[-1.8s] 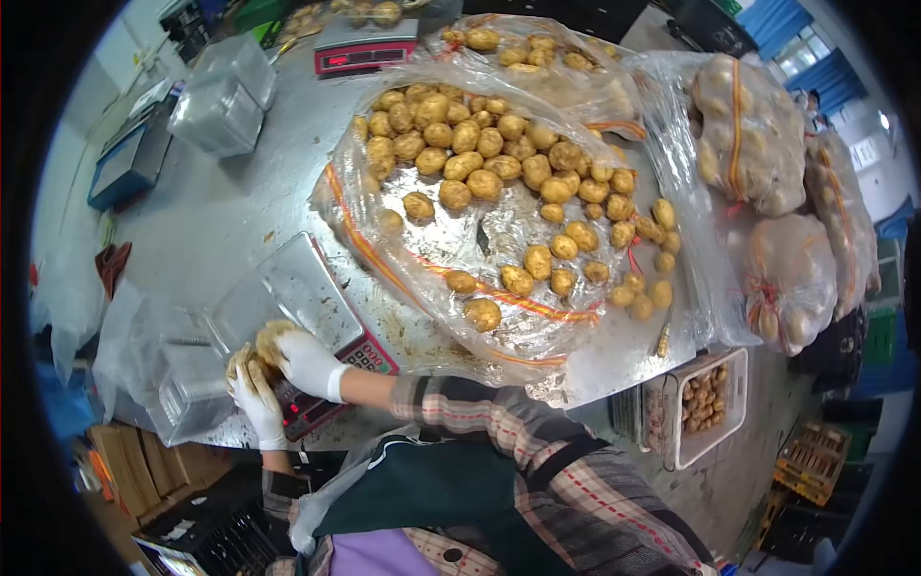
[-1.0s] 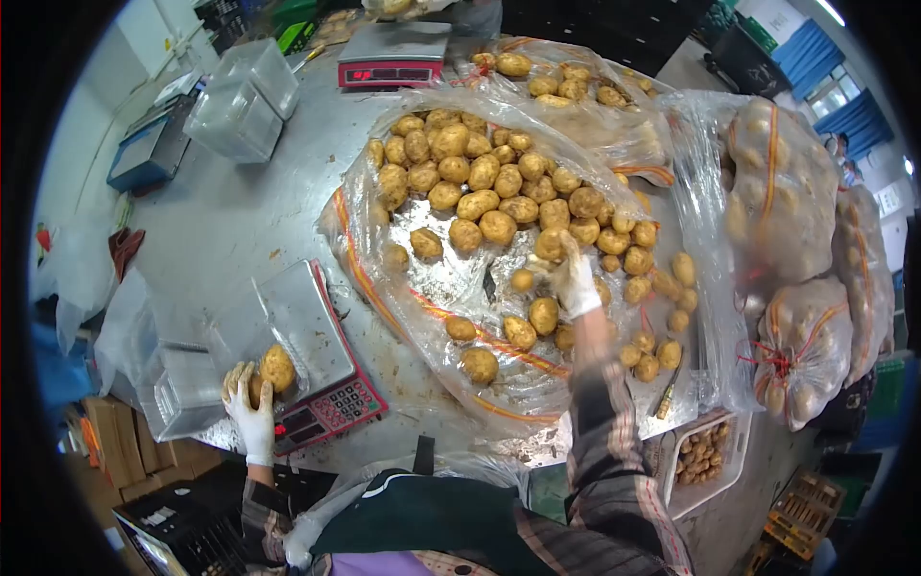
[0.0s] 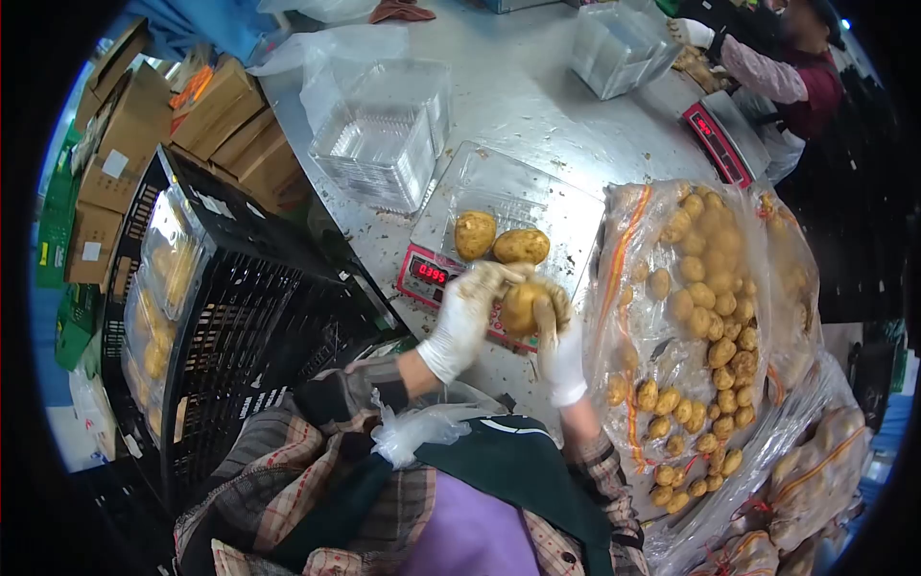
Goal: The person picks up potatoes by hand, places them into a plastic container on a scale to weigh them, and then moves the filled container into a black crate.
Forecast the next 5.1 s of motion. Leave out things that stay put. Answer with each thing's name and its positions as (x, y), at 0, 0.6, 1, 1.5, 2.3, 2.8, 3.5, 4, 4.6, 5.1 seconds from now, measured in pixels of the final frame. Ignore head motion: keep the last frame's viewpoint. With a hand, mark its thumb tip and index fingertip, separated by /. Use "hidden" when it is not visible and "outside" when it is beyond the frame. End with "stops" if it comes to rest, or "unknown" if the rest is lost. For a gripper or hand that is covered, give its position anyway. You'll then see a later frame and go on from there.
clear plastic clamshell container: (502, 223) (502, 223) (507, 226) (489, 237) (168, 259) (154, 387) hidden hidden hidden hidden
yellow oval potato: (475, 235) (475, 235) (475, 235) (475, 234) (164, 330) (156, 417) hidden hidden hidden hidden
oblong yellow potato: (521, 246) (521, 246) (521, 246) (517, 257) (102, 253) (139, 377) hidden hidden hidden hidden
small yellow potato: (524, 307) (520, 225) (520, 225) (521, 224) (172, 290) (165, 400) hidden hidden hidden hidden
round yellow potato: (679, 501) (679, 501) (679, 501) (679, 501) (679, 501) (679, 501) (679, 501) (679, 501) (678, 501) (710, 492)
left hand: (495, 270)/(513, 282) (313, 239)/(327, 232) (376, 226)/(383, 217) (443, 259)/(446, 258) (76, 315)/(70, 282) (119, 389)/(114, 389) (350, 156)/(354, 155) (347, 162)/(349, 156) (337, 157)/(341, 154) (318, 108)/(323, 101)
right hand: (543, 296)/(542, 277) (578, 199)/(578, 189) (570, 180)/(573, 175) (555, 284)/(553, 278) (338, 374)/(320, 330) (418, 337)/(415, 322) (535, 389)/(539, 376) (612, 442)/(612, 433) (677, 494)/(679, 504) (705, 493)/(720, 489)

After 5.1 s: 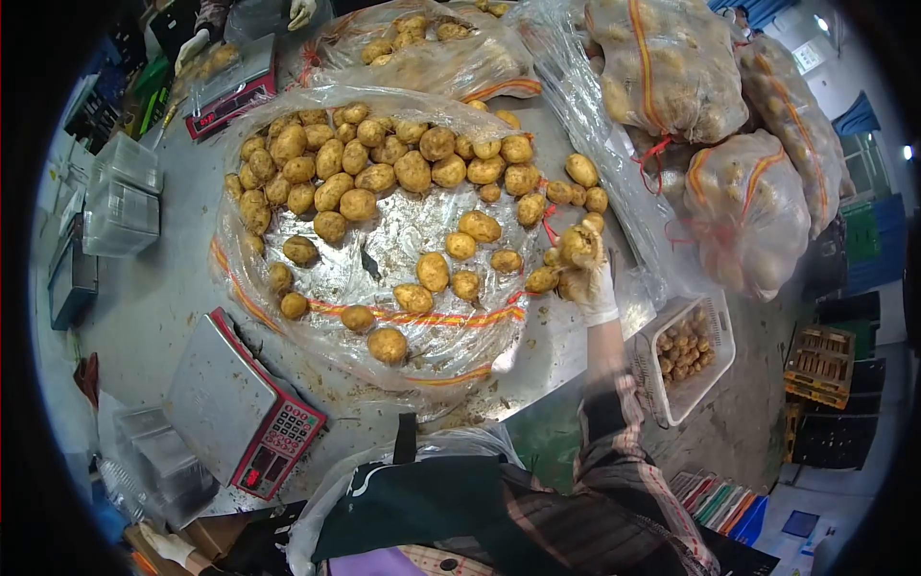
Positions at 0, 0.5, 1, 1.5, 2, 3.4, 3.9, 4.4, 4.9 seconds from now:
clear plastic clamshell container: (161, 449) (220, 419) (214, 411) stops
round yellow potato: (578, 245) (424, 332) (351, 417) (264, 403) (205, 450) (210, 437) (220, 445) stops
brownish oblong potato: (479, 226) (479, 226) (479, 226) (475, 220) (241, 372) (243, 412) stops
round golden potato: (358, 204) (358, 204) (358, 204) (358, 204) (358, 204) (199, 378) (214, 407) stops
left hand: (144, 522)/(141, 514) (248, 459)/(238, 452) (356, 418)/(341, 390) (230, 403)/(238, 378) (182, 436)/(184, 427) (235, 443)/(215, 426) (215, 542)/(214, 534) (218, 522)/(214, 515) (245, 447)/(220, 437)
right hand: (573, 257)/(583, 227) (437, 298)/(417, 299) (438, 382)/(434, 366) (472, 236)/(469, 205) (227, 339)/(221, 353) (195, 406)/(175, 368) (193, 346)/(189, 335) (196, 399)/(197, 392) (247, 437)/(227, 407)

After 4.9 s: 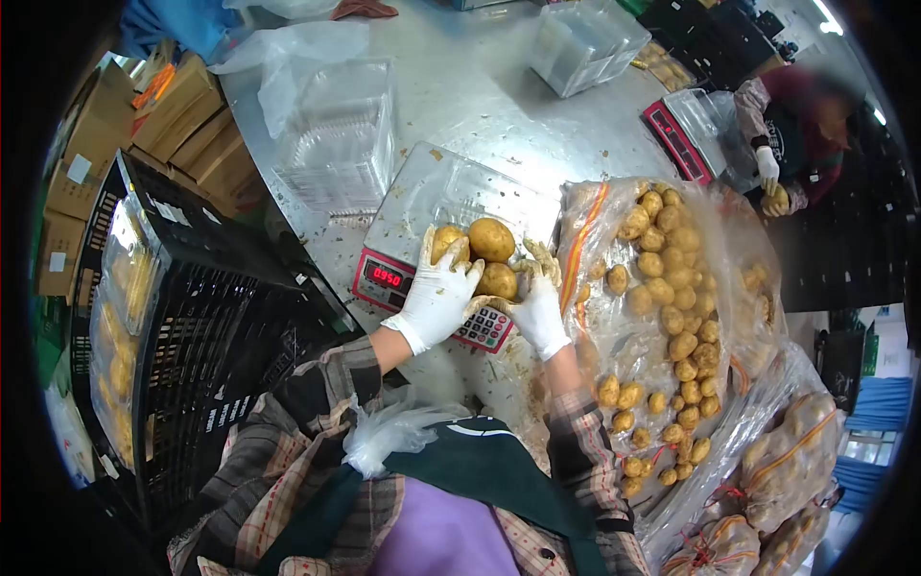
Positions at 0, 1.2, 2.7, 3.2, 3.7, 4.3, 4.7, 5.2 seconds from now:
brownish oblong potato: (497, 281) (567, 346) hidden hidden hidden hidden hidden hidden
round golden potato: (491, 239) (491, 239) (491, 239) (491, 239) (491, 239) (497, 233) (488, 227) (511, 375)
long yellow potato: (699, 451) (699, 451) (717, 433) (610, 346) (491, 278) stops
left hand: (483, 300)/(478, 263) (572, 373)/(585, 326) (587, 386)/(588, 387) (565, 386)/(565, 382) (397, 304)/(403, 302) (504, 253)/(500, 213) (509, 260)/(516, 223) (517, 393)/(540, 377)
right hand: (489, 298)/(513, 267) (567, 369)/(590, 331) (717, 437)/(723, 429) (623, 361)/(624, 331) (493, 297)/(492, 263) (496, 296)/(531, 256) (623, 350)/(629, 342) (638, 402)/(646, 399)

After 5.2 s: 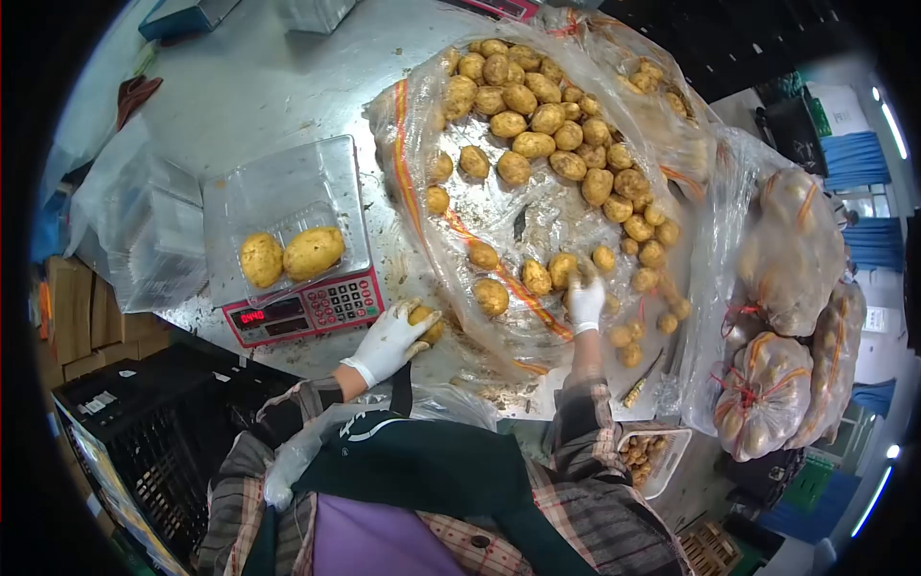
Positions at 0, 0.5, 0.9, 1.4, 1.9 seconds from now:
round golden potato: (424, 323) (443, 284) stops
speckled yellow potato: (564, 269) (529, 251) (316, 209) stops
left hand: (422, 347)/(434, 318) (400, 335)/(404, 309) (339, 355)/(338, 335) (178, 365)/(186, 354) (250, 307)/(256, 305)
right hand: (577, 273)/(586, 265) (541, 248)/(520, 230) (294, 220)/(288, 199) (314, 142)/(321, 126) (360, 251)/(361, 240)

